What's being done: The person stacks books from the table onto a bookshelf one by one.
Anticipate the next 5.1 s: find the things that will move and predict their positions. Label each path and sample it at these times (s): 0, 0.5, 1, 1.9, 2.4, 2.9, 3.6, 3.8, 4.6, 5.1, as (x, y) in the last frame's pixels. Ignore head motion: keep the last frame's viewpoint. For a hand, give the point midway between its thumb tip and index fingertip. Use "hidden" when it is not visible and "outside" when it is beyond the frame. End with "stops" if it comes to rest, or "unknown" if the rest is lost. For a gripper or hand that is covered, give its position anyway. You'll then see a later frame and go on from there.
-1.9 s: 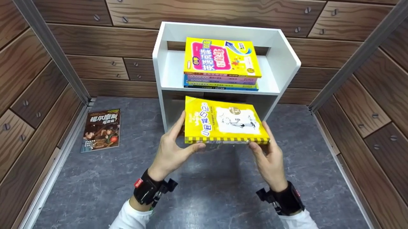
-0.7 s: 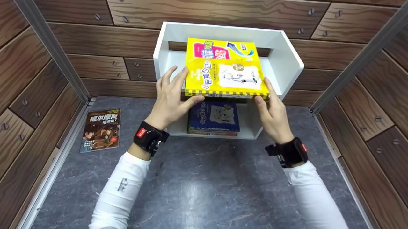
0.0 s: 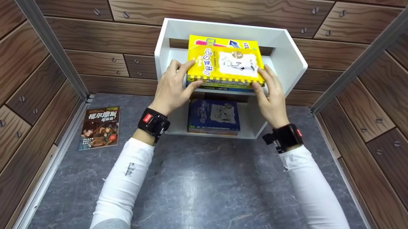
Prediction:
yellow book with a cartoon drawing on a white panel: (225, 64) (224, 55) stops
dark brown illustrated book with white title: (100, 128) (100, 128) (100, 128) (100, 128) (100, 128) (100, 128) (100, 128) (102, 125) (107, 128) (115, 131)
left hand: (205, 76) (202, 70) (203, 70) (198, 69) (192, 90) (156, 114) (123, 138) (122, 138) (122, 142) (123, 145)
right hand: (260, 79) (258, 72) (259, 72) (263, 71) (264, 88) (257, 125) (237, 166) (236, 169) stops

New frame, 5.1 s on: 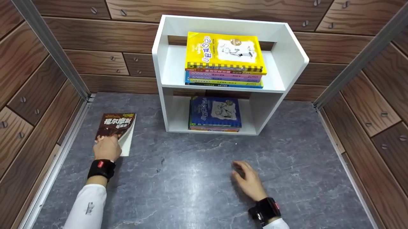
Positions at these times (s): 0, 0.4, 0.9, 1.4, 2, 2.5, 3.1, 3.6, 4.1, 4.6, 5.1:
dark brown illustrated book with white title: (115, 130) (141, 133) (171, 141) (209, 154) (213, 151) (217, 151) (218, 158) (215, 152) (210, 142) (216, 143) (217, 132)
left hand: (125, 144) (142, 137) (168, 146) (209, 158) (228, 172) (208, 146) (206, 146) (196, 141) (188, 138) (199, 146) (203, 140)
right hand: (237, 168) (229, 167) (206, 168) (219, 156) (228, 154) (237, 154) (237, 159) (244, 150) (239, 154) (241, 152) (241, 142)

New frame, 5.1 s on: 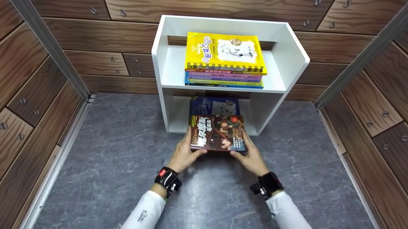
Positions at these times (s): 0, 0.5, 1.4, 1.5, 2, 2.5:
dark brown illustrated book with white title: (217, 133) (219, 122) (217, 118) (218, 117) (217, 114) (217, 112)
left hand: (204, 140) (206, 128) (205, 127) (205, 127) (204, 125) (203, 123)
right hand: (242, 142) (241, 132) (240, 129) (241, 129) (243, 127) (243, 125)

